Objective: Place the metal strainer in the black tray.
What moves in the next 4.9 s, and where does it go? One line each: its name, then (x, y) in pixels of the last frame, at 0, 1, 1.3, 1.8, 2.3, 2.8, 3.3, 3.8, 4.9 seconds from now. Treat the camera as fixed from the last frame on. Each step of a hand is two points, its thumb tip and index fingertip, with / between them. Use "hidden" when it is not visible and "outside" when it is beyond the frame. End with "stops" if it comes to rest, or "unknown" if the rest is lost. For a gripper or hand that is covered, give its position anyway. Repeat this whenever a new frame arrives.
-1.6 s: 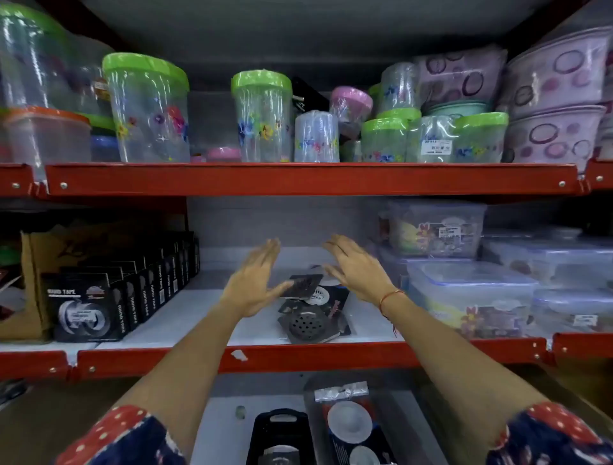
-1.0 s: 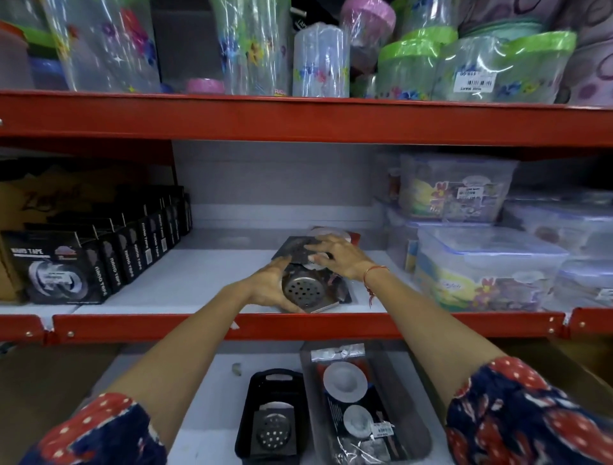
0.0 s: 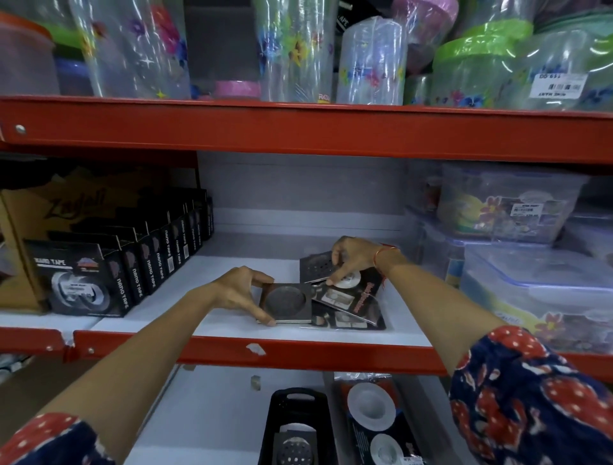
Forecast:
square metal strainer: (286, 302) hidden hidden hidden hidden hidden hidden hidden (218, 323)
square metal strainer: (318, 266) (240, 299) (238, 300) (265, 301) (265, 301) (265, 301) (259, 310) (246, 313) (248, 325)
wrapped white sink strainer pack: (349, 286) (349, 286) (349, 286) (351, 275) (345, 283) (362, 286) stops
left hand: (275, 324)/(272, 281) (236, 325)/(244, 272) (241, 316)/(250, 271) (333, 236)/(328, 249) (306, 245)/(308, 264) (344, 251)/(344, 268) (305, 265)/(300, 263) (232, 320)/(227, 305) (224, 321)/(225, 301)
right hand: (328, 284)/(336, 267) (263, 320)/(269, 286) (262, 315)/(270, 270) (381, 263)/(391, 270) (367, 267)/(367, 268) (380, 272)/(383, 273) (354, 267)/(363, 252) (269, 315)/(277, 285) (264, 339)/(280, 287)

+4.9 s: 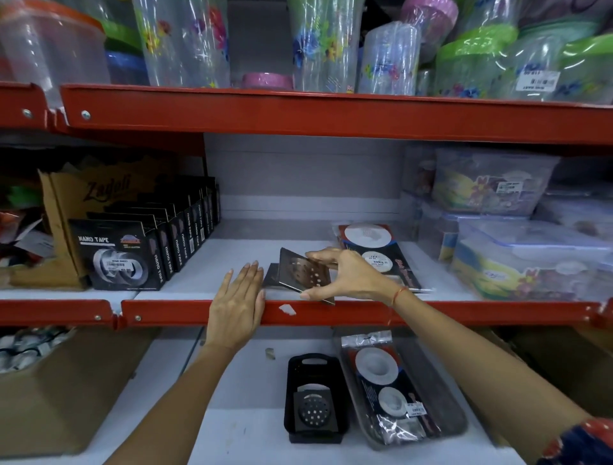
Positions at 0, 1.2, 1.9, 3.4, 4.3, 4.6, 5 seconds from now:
square metal strainer: (272, 276) (272, 276) (272, 276) (305, 301) (308, 377) (310, 387) (310, 391)
square metal strainer: (305, 274) (310, 392) (312, 392) (309, 394) (309, 394) hidden hidden
left hand: (260, 287)/(255, 272) (261, 301)/(255, 272) stops
right hand: (302, 296)/(307, 256) (316, 413)/(315, 377) (298, 388)/(292, 359) (315, 321)/(304, 287) (317, 399)/(315, 364) (316, 411)/(309, 367) (314, 409)/(309, 378)

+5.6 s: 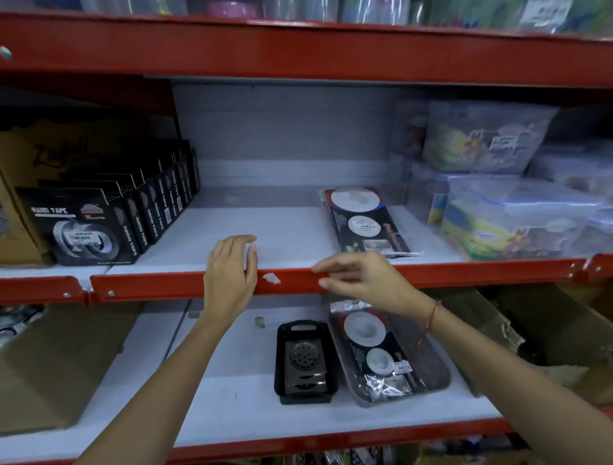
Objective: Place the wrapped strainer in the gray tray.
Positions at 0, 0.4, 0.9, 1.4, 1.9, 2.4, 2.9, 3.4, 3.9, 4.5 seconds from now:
wrapped white sink strainer pack: (363, 223) (363, 223) (359, 222) (382, 270) (421, 380) (395, 370) (378, 370) stops
left hand: (250, 246)/(253, 239) (318, 210)/(314, 212) (333, 212)/(333, 212) (348, 258)/(351, 254) (393, 393)/(392, 382) (371, 372)/(372, 369) (357, 352)/(359, 360) (369, 350)/(366, 359) (380, 276)/(382, 282) (328, 218)/(321, 209)
right hand: (323, 284)/(313, 270) (391, 211)/(388, 210) (392, 209)/(388, 208) (427, 255)/(428, 242) (485, 383)/(476, 366) (453, 375)/(440, 363) (421, 350)/(415, 350) (425, 349)/(419, 341) (422, 273)/(417, 271) (395, 213)/(397, 209)

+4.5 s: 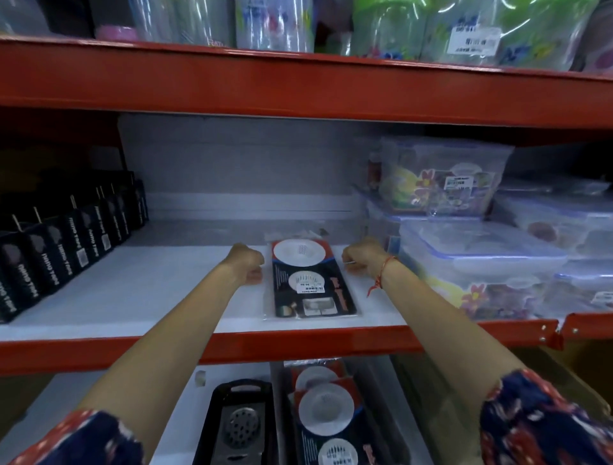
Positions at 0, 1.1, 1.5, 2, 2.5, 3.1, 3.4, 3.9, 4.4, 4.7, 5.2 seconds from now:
square metal strainer: (242, 426) (242, 426) (242, 426) (242, 426) (242, 426) (245, 426) (246, 428) (243, 449) (249, 445) (235, 449) (235, 449)
wrapped white sink strainer pack: (306, 278) (354, 453) outside outside (350, 431) (350, 431) (350, 431) (350, 431) (350, 431) (348, 432) (343, 431)
left hand: (264, 264)/(259, 253) (279, 423)/(287, 397) outside (289, 423)/(299, 441) (309, 389)/(309, 411) (238, 452)/(237, 411) outside/(231, 426) outside (255, 412)/(252, 408) (307, 402)/(307, 400) (304, 427)/(308, 417)
right hand: (345, 257)/(345, 254) (405, 394)/(401, 376) outside (397, 428)/(393, 429) (375, 396)/(374, 396) (262, 435)/(263, 399) outside/(268, 457) (257, 461)/(263, 462) (267, 411)/(271, 401) (348, 384)/(353, 370) (346, 416)/(354, 393)

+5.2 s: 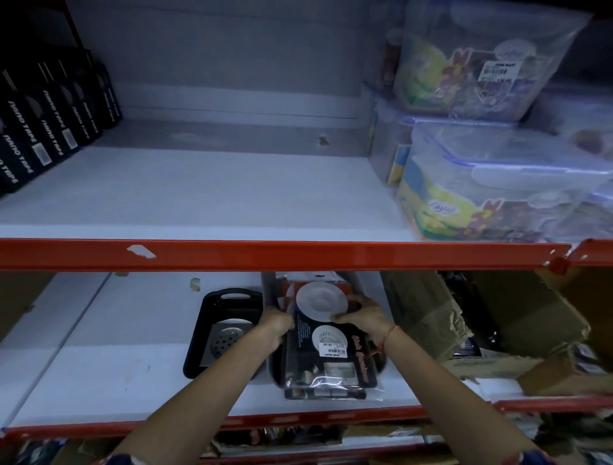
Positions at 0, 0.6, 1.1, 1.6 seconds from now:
wrapped white sink strainer pack: (328, 335) (324, 323) (324, 317) (324, 317)
black plastic tray: (225, 334) (225, 334) (225, 334) (229, 352)
left hand: (290, 330)/(295, 321) (298, 314)/(297, 298) (249, 357)/(245, 342) (215, 424)/(243, 377)
right hand: (332, 323)/(341, 304) (330, 303)/(339, 277) (300, 365)/(301, 332) (311, 403)/(290, 386)

